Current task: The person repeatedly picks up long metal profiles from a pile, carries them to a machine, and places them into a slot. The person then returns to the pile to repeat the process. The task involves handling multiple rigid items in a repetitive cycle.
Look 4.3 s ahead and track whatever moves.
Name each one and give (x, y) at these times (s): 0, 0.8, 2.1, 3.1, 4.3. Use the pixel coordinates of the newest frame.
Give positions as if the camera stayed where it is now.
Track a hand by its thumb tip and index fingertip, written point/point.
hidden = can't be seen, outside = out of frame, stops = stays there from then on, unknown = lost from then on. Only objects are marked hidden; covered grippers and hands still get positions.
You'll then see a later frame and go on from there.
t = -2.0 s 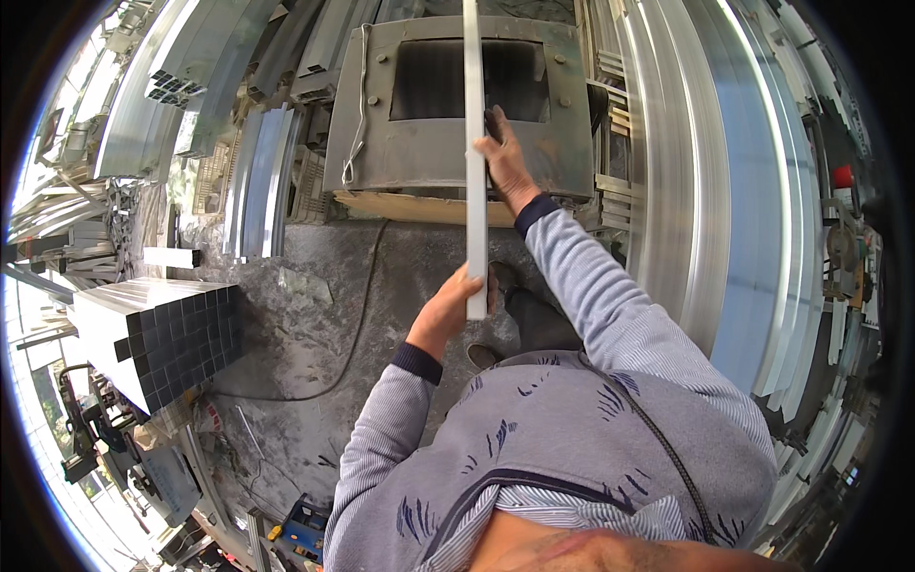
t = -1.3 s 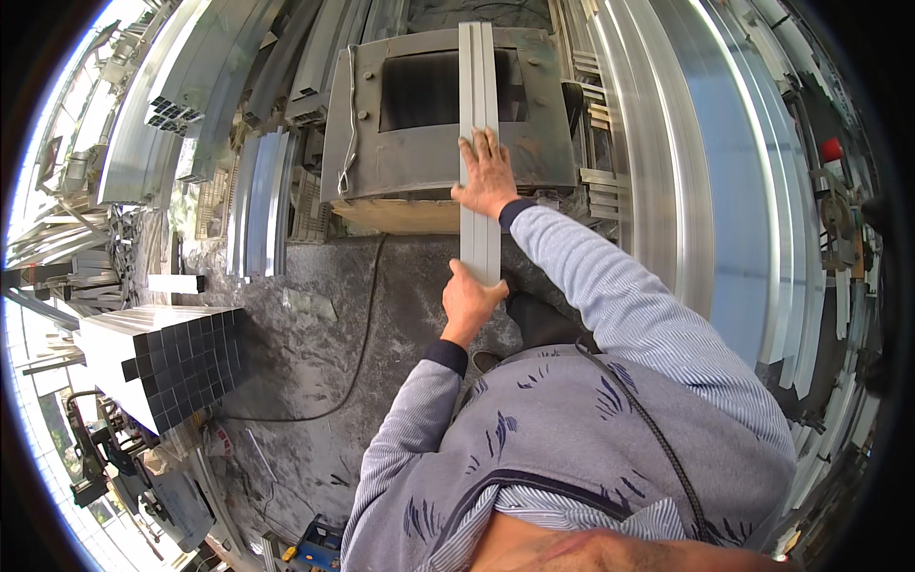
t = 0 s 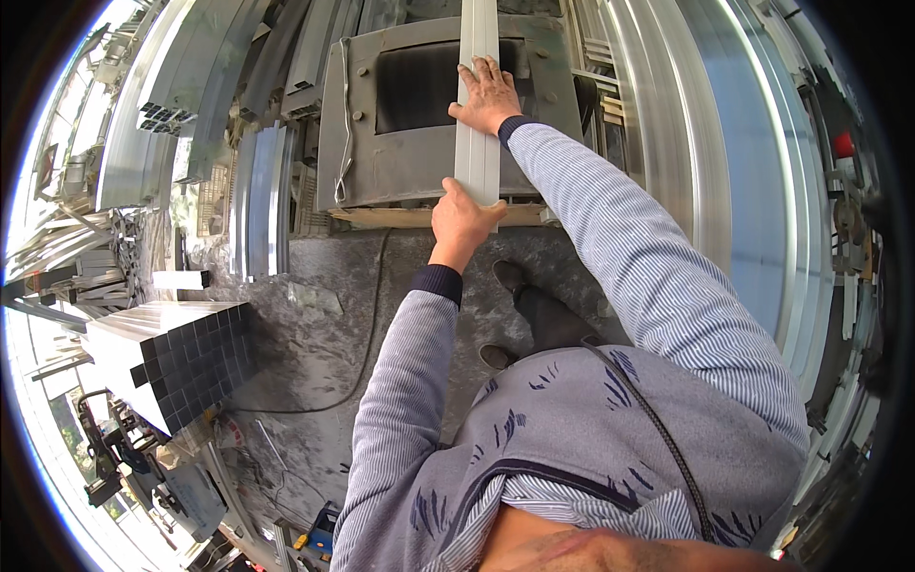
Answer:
bundle of silver aluminum profiles: (478, 89) (472, 254) (466, 294) (482, 194) (498, 222)
left hand: (498, 211)/(456, 197) (483, 382)/(449, 370) (457, 392)/(462, 378) (496, 318)/(492, 308) (510, 344)/(506, 332)
right hand: (455, 108)/(463, 68) (448, 300)/(456, 255) (469, 329)/(477, 301) (460, 236)/(474, 187) (479, 273)/(490, 227)

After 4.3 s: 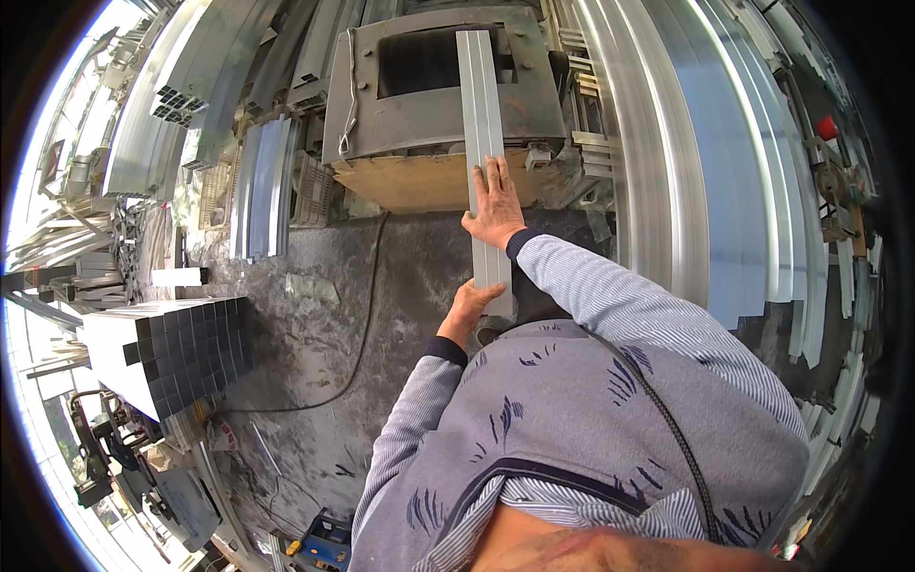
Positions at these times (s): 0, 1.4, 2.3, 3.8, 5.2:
bundle of silver aluminum profiles: (486, 164) (467, 123) (452, 144) (461, 183) (435, 197)
left hand: (504, 284)/(500, 277) (484, 236)/(482, 234) (453, 268)/(472, 266) (478, 326)/(446, 315) (457, 329)/(423, 319)
right hand: (471, 212)/(478, 168) (450, 158)/(472, 118) (436, 173)/(463, 128) (440, 248)/(450, 202) (415, 250)/(424, 201)

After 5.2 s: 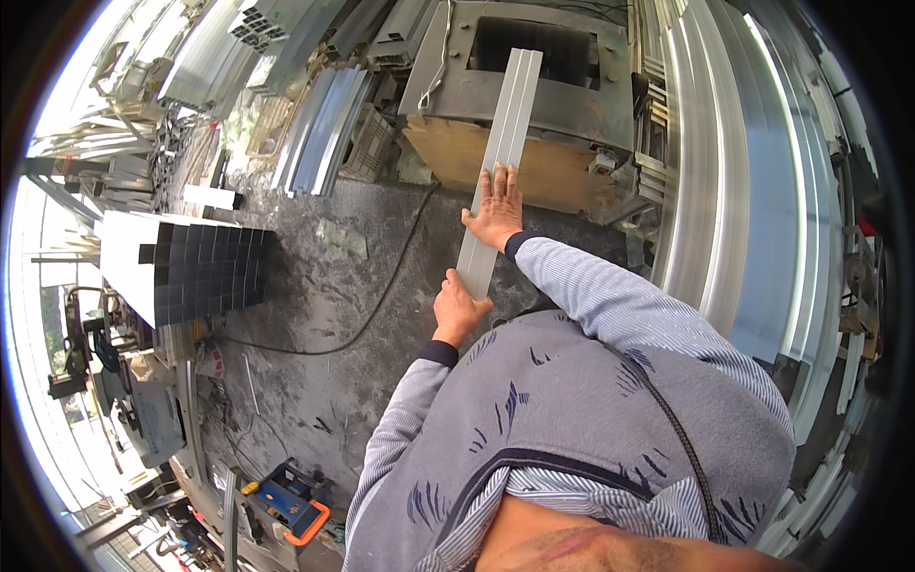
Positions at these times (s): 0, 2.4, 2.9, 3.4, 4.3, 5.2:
bundle of silver aluminum profiles: (499, 169) (450, 546) (448, 550) (442, 551) (460, 534) (453, 538)
left hand: (486, 299)/(456, 281) (453, 538)/(462, 533) (447, 549)/(455, 541) (442, 545)/(461, 543) (460, 523)/(476, 530) (490, 519)/(494, 517)
right hand: (467, 212)/(488, 170) (457, 356)/(450, 343) (410, 411)/(403, 398) (420, 449)/(414, 434) (435, 481)/(434, 466) (497, 469)/(500, 460)

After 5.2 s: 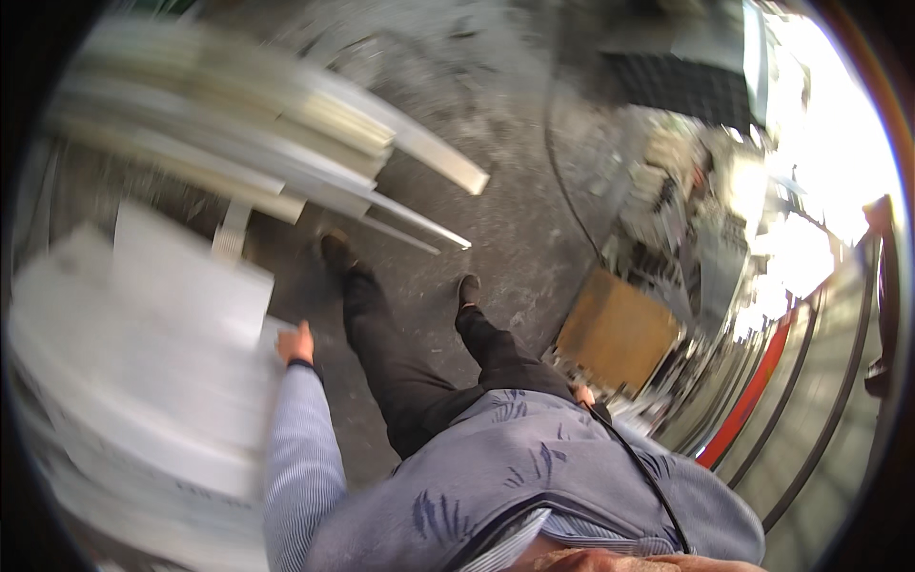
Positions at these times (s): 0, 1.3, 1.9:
left hand: (298, 327)/(296, 330) (557, 272)/(544, 262) (635, 257)/(629, 249)
right hand: (564, 392)/(563, 388) (538, 375)/(534, 371) (607, 361)/(601, 356)

